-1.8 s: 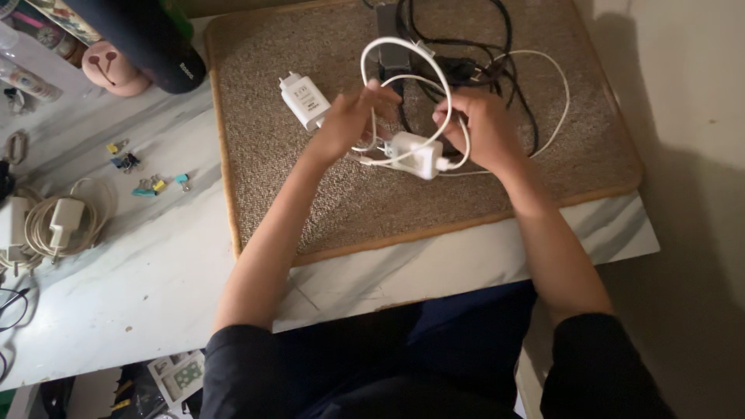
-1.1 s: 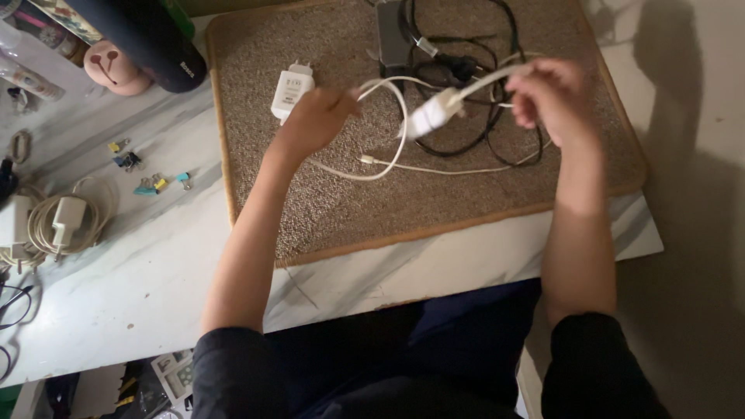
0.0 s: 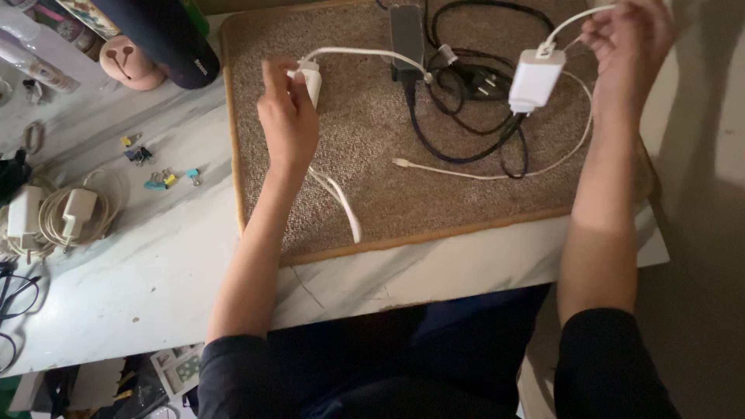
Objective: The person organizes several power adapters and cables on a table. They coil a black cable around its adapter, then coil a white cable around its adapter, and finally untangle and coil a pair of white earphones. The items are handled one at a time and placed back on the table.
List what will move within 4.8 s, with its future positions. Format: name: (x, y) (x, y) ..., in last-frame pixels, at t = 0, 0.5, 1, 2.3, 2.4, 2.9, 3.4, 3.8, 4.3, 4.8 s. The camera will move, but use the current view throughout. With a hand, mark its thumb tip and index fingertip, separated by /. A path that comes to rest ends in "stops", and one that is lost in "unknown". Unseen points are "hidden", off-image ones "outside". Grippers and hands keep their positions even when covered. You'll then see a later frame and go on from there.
white charger with thick white cable: (307, 84) (301, 93) (308, 94) (353, 88) (349, 88) (318, 76) (269, 70) (408, 68) (427, 86) (540, 12)
white charger with thin white cable: (536, 80) (505, 88) (497, 81) stops
left hand: (294, 73)/(295, 65) (321, 83)/(333, 72) (324, 130)/(316, 141) (342, 101)/(357, 90) (342, 103)/(351, 84) (328, 102)/(303, 54) (307, 88)/(270, 51) (381, 71)/(404, 42) (436, 41)/(442, 48) (405, 11)/(412, 24)
right hand: outside/(610, 6) (546, 37)/outside (412, 107)/(412, 114) (498, 76)/(497, 109) (535, 47)/(529, 85) (657, 50)/(641, 44) (639, 45)/(615, 63) (451, 97)/(447, 83) (424, 99)/(435, 71) (555, 9)/(560, 1)

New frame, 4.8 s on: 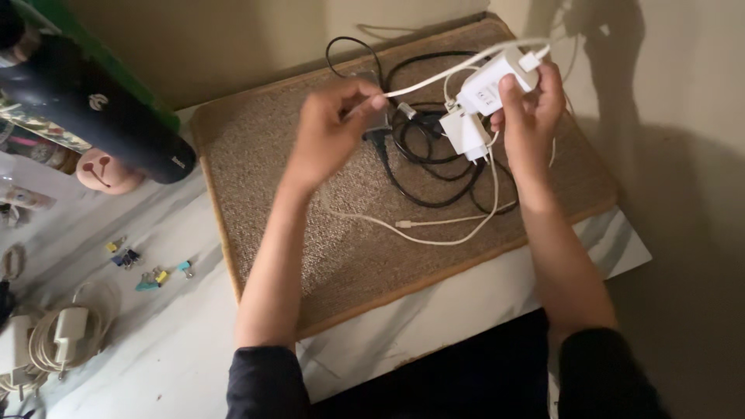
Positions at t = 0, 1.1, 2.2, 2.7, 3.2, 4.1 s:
white charger with thick white cable: (495, 84) (409, 112) (377, 126) (387, 101) (397, 100) (416, 69)
left hand: (377, 101)/(384, 108) (385, 151)/(377, 162) (336, 73)/(345, 78) (354, 75)/(358, 79) (328, 67)/(339, 75) (341, 73)/(361, 80)
right hand: (506, 78)/(508, 69) (411, 81)/(402, 98) (370, 124)/(373, 108) (383, 83)/(387, 86) (389, 96)/(395, 79) (414, 59)/(419, 48)

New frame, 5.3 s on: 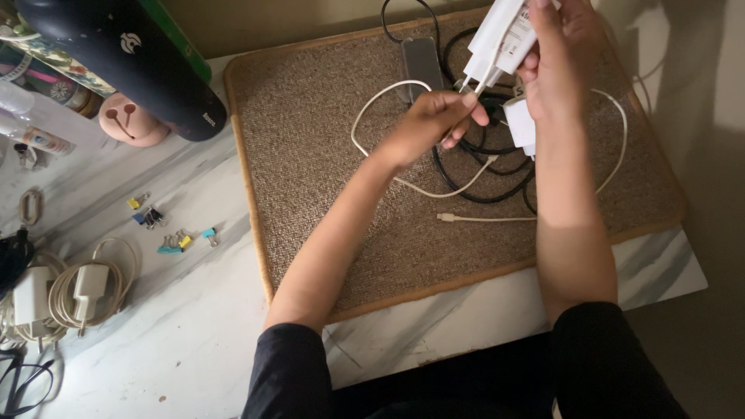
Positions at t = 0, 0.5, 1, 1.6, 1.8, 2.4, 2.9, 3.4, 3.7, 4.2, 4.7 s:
white charger with thick white cable: (503, 37) (481, 67) (484, 120) (438, 113) (430, 103) (433, 92) (443, 84) (464, 59) (474, 41) (513, 28) (478, 68)
left hand: (474, 100)/(481, 124) (457, 136)/(444, 146) (424, 129)/(424, 136) (389, 72)/(390, 78) (391, 60)/(388, 65) (416, 56)/(404, 53) (430, 52)/(425, 51) (441, 72)/(449, 76) (460, 76)/(470, 83) (460, 87)/(465, 86) (454, 131)/(452, 135)
right hand: outside/(526, 1) (520, 37)/(488, 56) (476, 99)/(459, 113) (433, 119)/(435, 108) (429, 116)/(432, 95) (424, 98)/(442, 81) (435, 79)/(454, 68) (474, 38)/(478, 52) (501, 19)/(499, 40) outside/(553, 8) (513, 29)/(480, 48)

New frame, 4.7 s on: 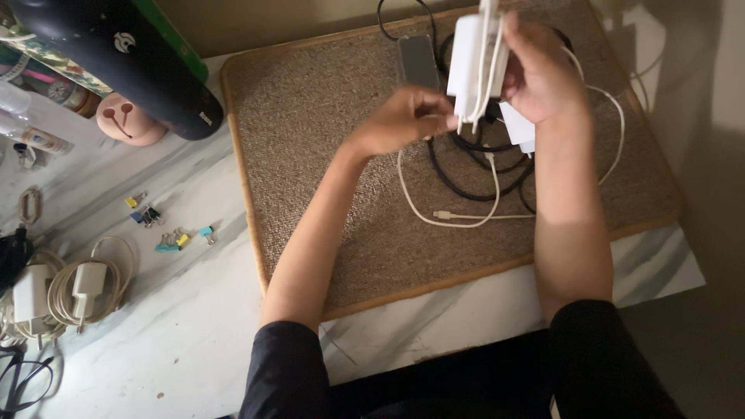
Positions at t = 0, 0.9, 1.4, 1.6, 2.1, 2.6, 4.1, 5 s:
white charger with thick white cable: (477, 61) (441, 117) (443, 82) (449, 64) (471, 44) (516, 24) (482, 112) (484, 95)
left hand: (454, 126)/(452, 130) (408, 68)/(412, 85) (424, 52)/(416, 46) (422, 45)/(419, 33) (441, 53)/(441, 50) (473, 82)/(473, 84) (438, 96)/(410, 69) (449, 67)/(430, 49)
right hand: (513, 20)/(479, 40) (433, 122)/(439, 106) (431, 85)/(449, 63) (438, 62)/(452, 46) (486, 27)/(487, 35) outside/(542, 8) (483, 70)/(456, 106) (502, 39)/(464, 78)

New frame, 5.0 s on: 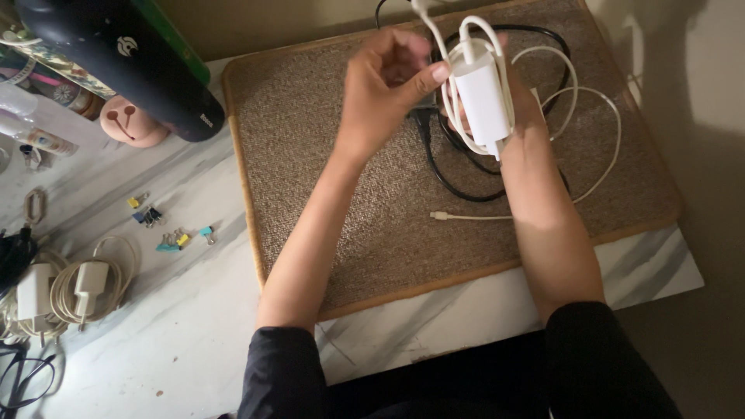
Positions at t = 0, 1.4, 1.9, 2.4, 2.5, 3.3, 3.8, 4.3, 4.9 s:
white charger with thick white cable: (481, 98) (447, 97) (441, 87) (452, 90) (454, 90) (470, 97) (472, 95) (480, 102) (455, 81)
left hand: (445, 70)/(426, 53) (464, 113)/(452, 41) (461, 94)/(432, 8) (473, 92)/(445, 27) (474, 96)/(449, 29) (474, 105)/(456, 41) (455, 93)/(455, 39) (464, 104)/(480, 54) (453, 74)/(448, 38)
right hand: (499, 42)/(461, 81) (489, 48)/(477, 34) (469, 61)/(458, 52) (484, 48)/(489, 48) (482, 45)/(490, 49) (501, 46)/(510, 43) (498, 41)/(502, 47) (506, 50)/(513, 46) (478, 40)/(484, 31)

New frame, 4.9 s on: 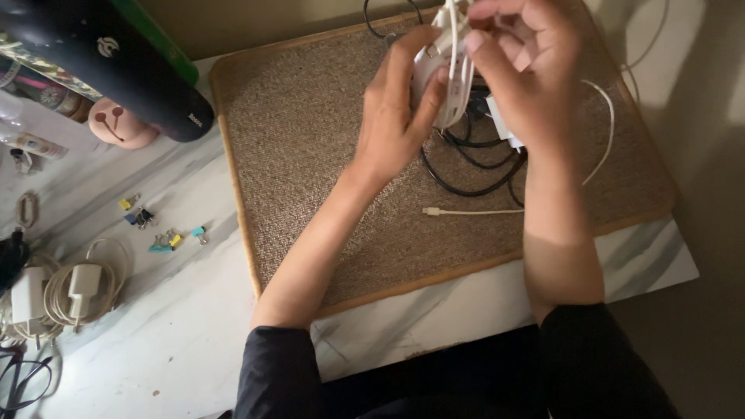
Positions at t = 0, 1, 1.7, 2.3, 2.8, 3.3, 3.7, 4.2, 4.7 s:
white charger with thick white cable: (445, 72) (429, 50) (415, 40) (406, 39) (391, 29) (409, 34) (408, 32) (425, 43) (425, 54)
left hand: (443, 65)/(436, 28) (435, 63)/(407, 41) (431, 57)/(395, 39) (420, 48)/(383, 24) (400, 36)/(367, 20) (416, 46)/(383, 24) (411, 45)/(384, 23) (414, 52)/(397, 30) (414, 51)/(407, 0)
right hand: (466, 30)/(472, 20) (444, 48)/(465, 38) (440, 44)/(447, 48) (432, 55)/(429, 54) (419, 63)/(416, 66) (426, 48)/(426, 56) (418, 56)/(416, 63) (453, 42)/(444, 4) (445, 37)/(426, 23)

